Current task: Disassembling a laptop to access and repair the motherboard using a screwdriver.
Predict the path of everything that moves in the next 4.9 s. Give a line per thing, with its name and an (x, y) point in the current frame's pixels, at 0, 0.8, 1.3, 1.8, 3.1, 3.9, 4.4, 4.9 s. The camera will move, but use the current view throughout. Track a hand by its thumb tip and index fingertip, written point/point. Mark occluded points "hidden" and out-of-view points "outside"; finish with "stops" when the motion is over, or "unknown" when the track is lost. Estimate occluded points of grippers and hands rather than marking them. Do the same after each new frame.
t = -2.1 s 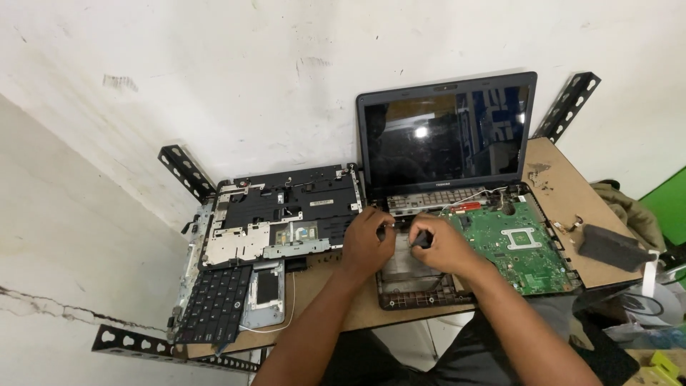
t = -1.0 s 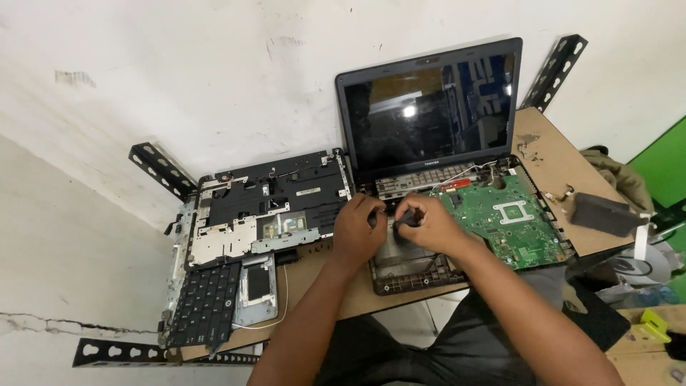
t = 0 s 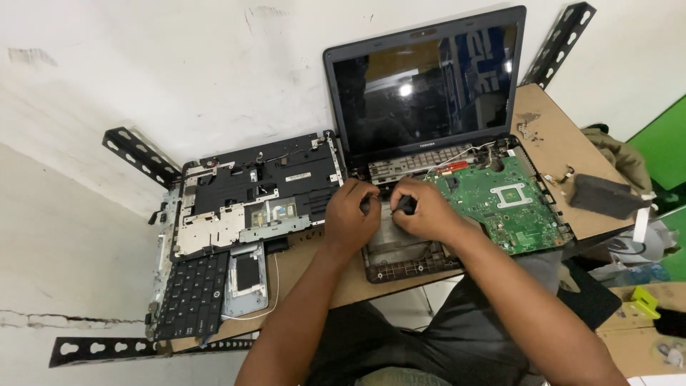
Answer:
right hand: (397, 211)/(394, 209) (400, 209)/(395, 210) (389, 224)/(380, 208) (392, 208)/(390, 196) (392, 219)/(386, 212) (393, 220)/(386, 214) (391, 221)/(385, 215) (397, 211)/(393, 206)

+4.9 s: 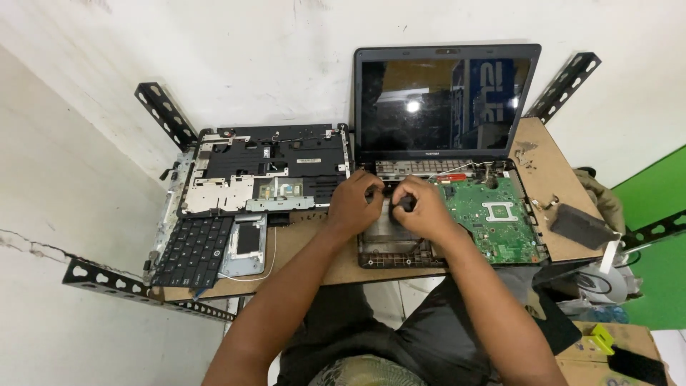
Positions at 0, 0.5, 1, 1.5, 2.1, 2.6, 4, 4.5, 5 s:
dark gray flexible sheet: (405, 202) (403, 206) (400, 207) (404, 204) (395, 211) (400, 207) (395, 220) (405, 208) (400, 215)
right hand: (396, 207)/(394, 203) (397, 213)/(394, 209) (395, 215)/(391, 208) (400, 211)/(396, 205) (397, 229)/(389, 216) (399, 216)/(393, 208) (402, 234)/(389, 220) (403, 216)/(395, 206) (404, 217)/(390, 210)

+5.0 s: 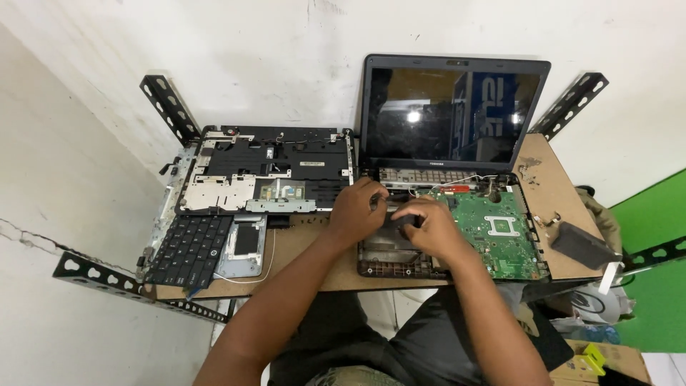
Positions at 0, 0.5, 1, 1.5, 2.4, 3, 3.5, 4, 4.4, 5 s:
dark gray flexible sheet: (403, 224) (401, 226) (402, 222) (398, 227) (396, 227) (464, 197) (482, 199) (498, 192) (497, 189) (493, 197)
right hand: (407, 226)/(393, 219) (401, 230)/(395, 225) (406, 220)/(398, 218) (402, 225)/(392, 225) (394, 226)/(383, 225) (473, 204)/(463, 196) (493, 205)/(481, 200) (514, 195)/(505, 189) (497, 199)/(501, 184) (484, 208)/(488, 194)

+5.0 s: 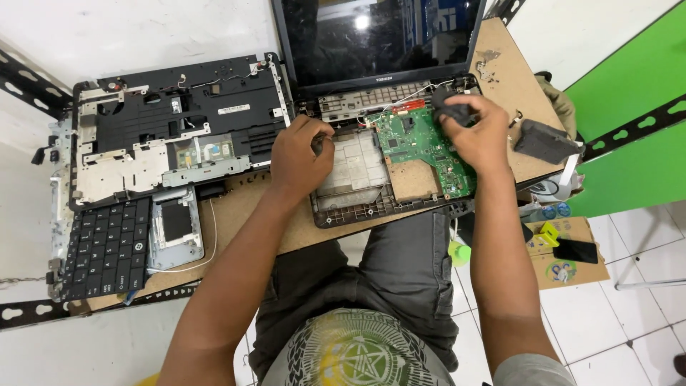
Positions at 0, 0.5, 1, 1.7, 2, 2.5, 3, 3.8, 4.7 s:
dark gray flexible sheet: (450, 107) (445, 110) (444, 114) (469, 98) (452, 103) (469, 100) (470, 110) (475, 102) (490, 107)
right hand: (442, 121)/(444, 104) (444, 120)/(444, 105) (452, 124)/(441, 114) (483, 107)/(470, 96) (463, 111)/(453, 101) (481, 110)/(471, 97) (459, 111)/(477, 114) (463, 103)/(469, 84) (493, 101)/(496, 94)

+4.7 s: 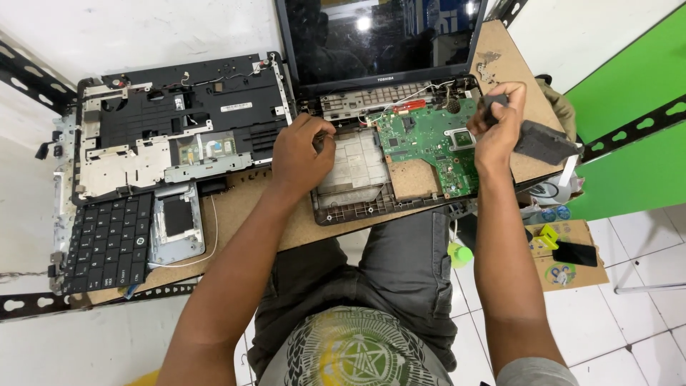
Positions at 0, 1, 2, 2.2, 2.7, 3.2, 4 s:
dark gray flexible sheet: (491, 107) (443, 115) (459, 99) (466, 96) (469, 97) (397, 158) (369, 156)
left hand: (327, 133)/(336, 133) (328, 134)/(336, 133) (328, 133)/(336, 133) (327, 134)/(335, 134) (328, 136)/(336, 136) (333, 142)/(338, 139) (344, 155)/(344, 153)
right hand: (493, 101)/(496, 94) (444, 123)/(435, 108) (466, 107)/(466, 93) (475, 104)/(475, 84) (466, 104)/(466, 99) (388, 162)/(385, 146) (374, 167)/(369, 132)

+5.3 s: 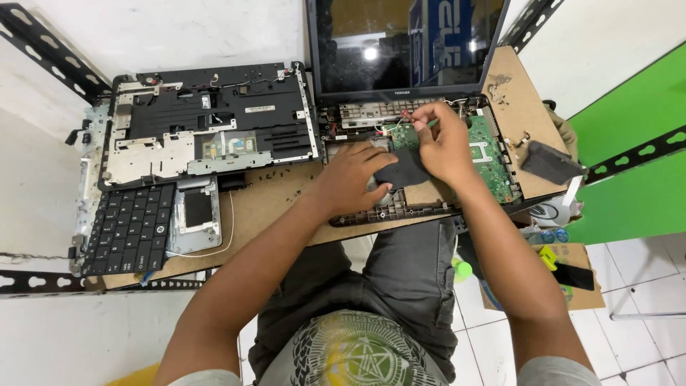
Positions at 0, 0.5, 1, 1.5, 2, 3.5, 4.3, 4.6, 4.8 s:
red-handled screwdriver: (408, 116) (485, 93) (554, 99) (553, 99) (546, 101) (408, 153) stops
dark gray flexible sheet: (401, 169) (377, 128) (374, 130) (362, 121) (369, 118) (350, 132) stops
left hand: (389, 185)/(397, 160) (354, 146)/(364, 142) (332, 152)/(348, 143) (351, 145)/(343, 129) (372, 151)/(377, 145) (380, 165)/(386, 157) (384, 168)/(392, 157) stops
right hand: (419, 123)/(415, 117) (498, 93)/(499, 93) (575, 101)/(583, 92) (561, 92)/(566, 91) (557, 93)/(561, 92) (424, 142)/(433, 140) (423, 141)/(441, 121) (424, 145)/(442, 118) (425, 145)/(443, 116)

